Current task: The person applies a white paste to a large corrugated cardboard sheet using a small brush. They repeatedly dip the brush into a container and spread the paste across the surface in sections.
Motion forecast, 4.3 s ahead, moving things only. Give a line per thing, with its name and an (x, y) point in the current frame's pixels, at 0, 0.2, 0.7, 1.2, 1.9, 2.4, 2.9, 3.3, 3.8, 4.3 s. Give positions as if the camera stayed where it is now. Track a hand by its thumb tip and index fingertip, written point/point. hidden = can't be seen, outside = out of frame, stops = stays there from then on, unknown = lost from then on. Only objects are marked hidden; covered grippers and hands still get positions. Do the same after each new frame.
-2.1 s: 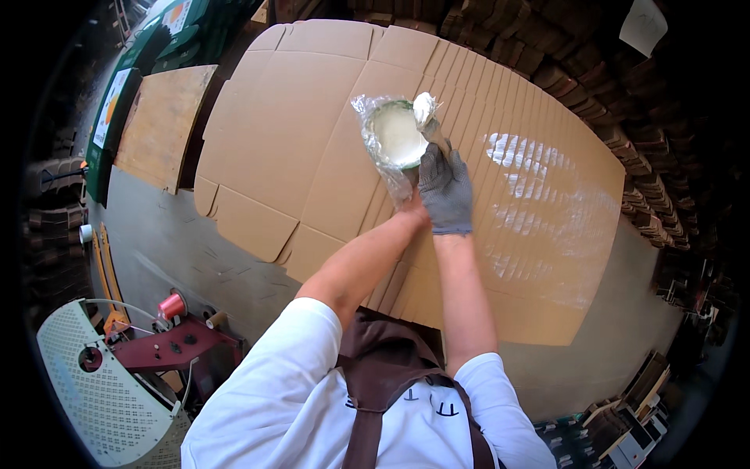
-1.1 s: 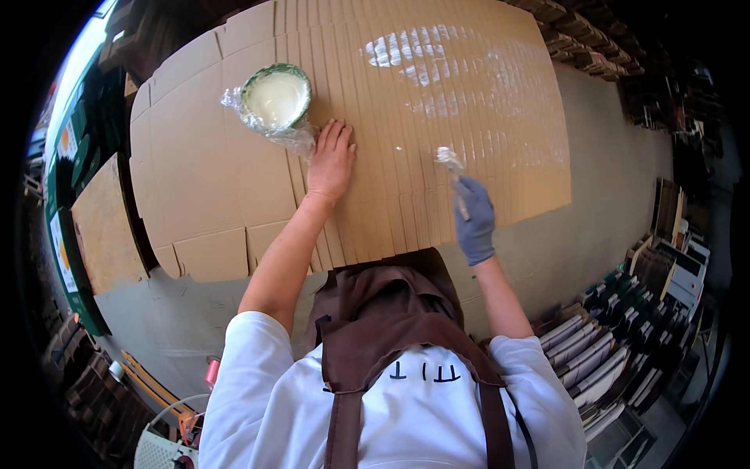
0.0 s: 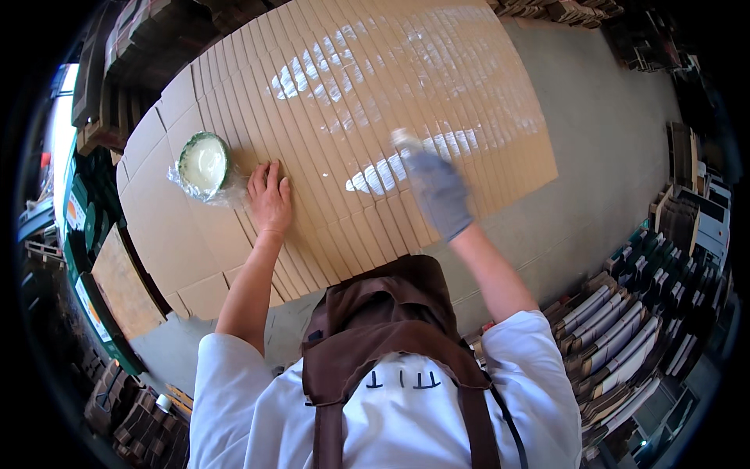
small wooden-handled paste brush: (410, 148) (457, 108) (363, 107) (351, 200) (368, 86) (360, 61) (423, 58) (489, 132) (456, 165) (491, 150)
right hand: (417, 175)/(417, 166) (417, 151)/(412, 142) (395, 103)/(387, 95) (366, 226)/(351, 213) (392, 89)/(385, 80) (380, 53)/(379, 48) (429, 62)/(426, 62) (495, 143)/(493, 135) (462, 177)/(458, 169) (493, 160)/(492, 153)

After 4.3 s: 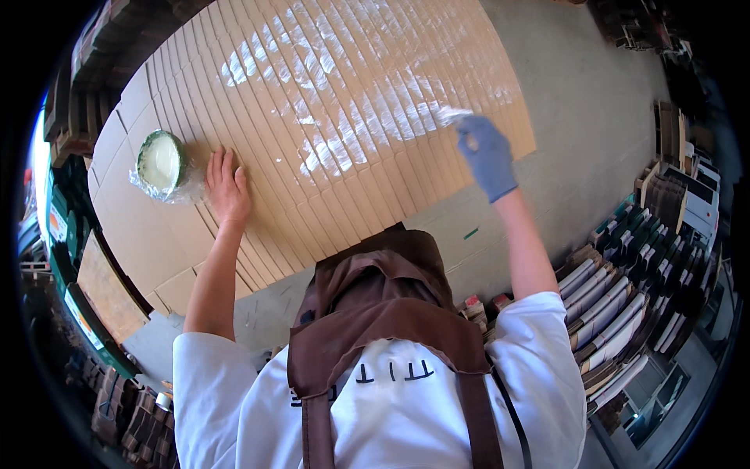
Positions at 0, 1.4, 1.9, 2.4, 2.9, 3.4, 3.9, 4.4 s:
small wooden-handled paste brush: (459, 123) (325, 142) (382, 63) (353, 83) (364, 32) (353, 40) (392, 24) (426, 57)
right hand: (461, 134)/(460, 126) (336, 158)/(333, 152) (366, 80)/(374, 77) (356, 95)/(359, 87) (359, 34)/(364, 37) (351, 46)/(355, 47) (392, 26)/(395, 27) (423, 60)/(425, 62)

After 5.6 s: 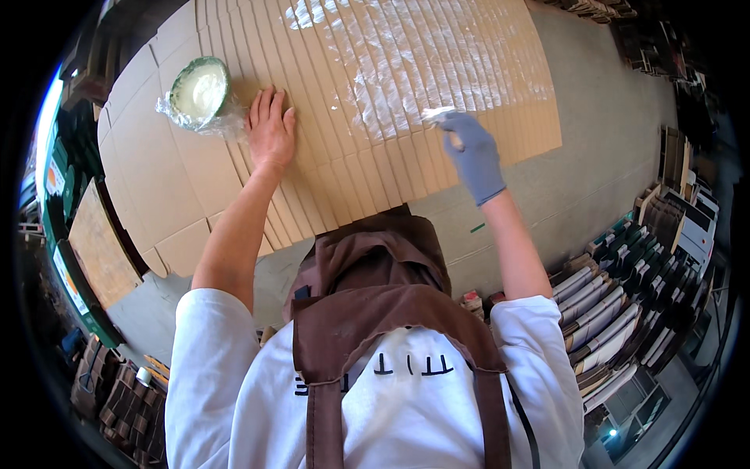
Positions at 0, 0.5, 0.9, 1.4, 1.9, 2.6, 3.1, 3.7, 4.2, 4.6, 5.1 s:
small wooden-handled paste brush: (443, 122) (478, 114) (446, 102) (344, 124) (366, 42) outside outside outside outside outside outside
right hand: (445, 136)/(442, 127) (482, 125)/(479, 116) (449, 122)/(447, 108) (353, 140)/(347, 131) (366, 52)/(365, 45) (330, 5)/outside outside outside outside outside outside

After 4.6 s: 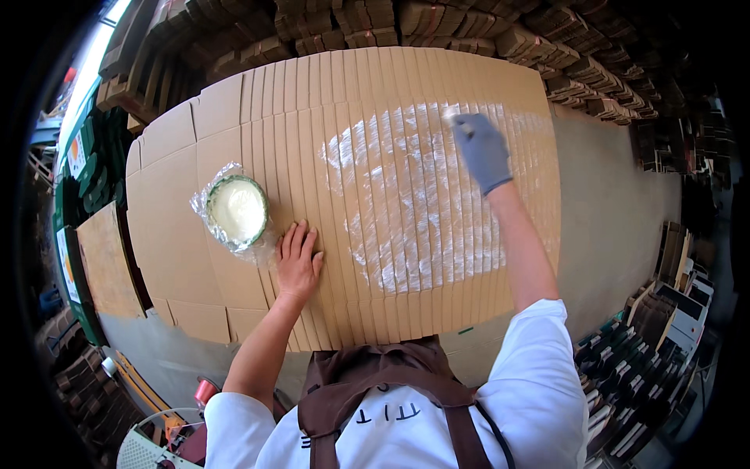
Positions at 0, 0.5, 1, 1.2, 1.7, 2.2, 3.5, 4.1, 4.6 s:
small wooden-handled paste brush: (456, 121) (459, 117) (376, 108) (392, 107) (376, 112) (397, 111) (379, 122) (337, 155) (347, 168)
left hand: (319, 256)/(313, 232) (329, 253)/(323, 228) (332, 253)/(323, 229) (332, 253)/(323, 229) (330, 254)/(323, 229) (329, 254)/(322, 229) (332, 250)/(323, 226) stops
right hand: (457, 128)/(455, 126) (447, 122)/(448, 119) (388, 96)/(385, 103) (404, 94)/(402, 101) (385, 139)/(374, 121) (407, 136)/(395, 119) (384, 139)/(378, 124) (340, 173)/(338, 160) (354, 187)/(348, 176)

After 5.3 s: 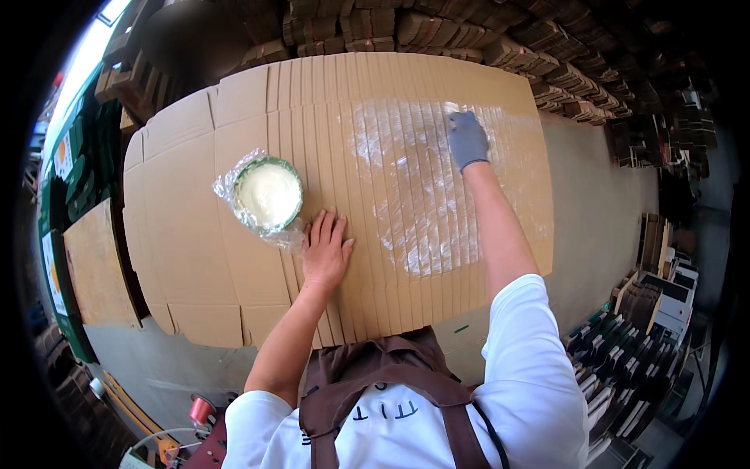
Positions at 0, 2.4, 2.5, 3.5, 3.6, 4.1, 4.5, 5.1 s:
small wooden-handled paste brush: (451, 115) (471, 115) (471, 115) (516, 123) (507, 117) (482, 129) (483, 141) (502, 171)
left hand: (349, 242)/(341, 218) (333, 252)/(327, 227) stops
right hand: (450, 124)/(450, 117) (490, 112)/(486, 112) (483, 113)/(478, 114) (515, 131)/(513, 122) (507, 127)/(505, 116) (491, 137)/(488, 129) (485, 152)/(484, 143) (495, 179)/(495, 174)

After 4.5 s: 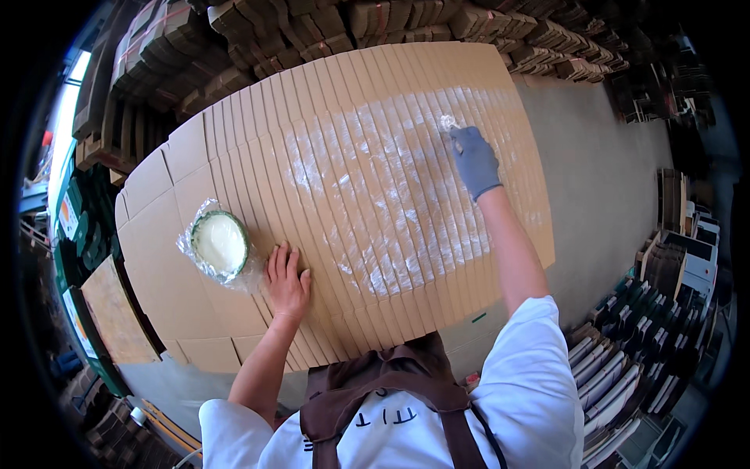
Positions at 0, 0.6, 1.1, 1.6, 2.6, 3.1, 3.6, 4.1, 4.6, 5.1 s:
small wooden-handled paste brush: (452, 131) (479, 163) (468, 157) (421, 119) (447, 250) (522, 239) (501, 253) (495, 257) (502, 256) (445, 279)
right hand: (456, 144)/(454, 134) (471, 175)/(472, 168) (468, 164)/(469, 157) (426, 126)/(426, 124) (455, 264)/(453, 252) (526, 250)/(520, 239) (513, 265)/(506, 254) (495, 278)/(491, 266) (497, 271)/(498, 256) (455, 295)/(454, 283)

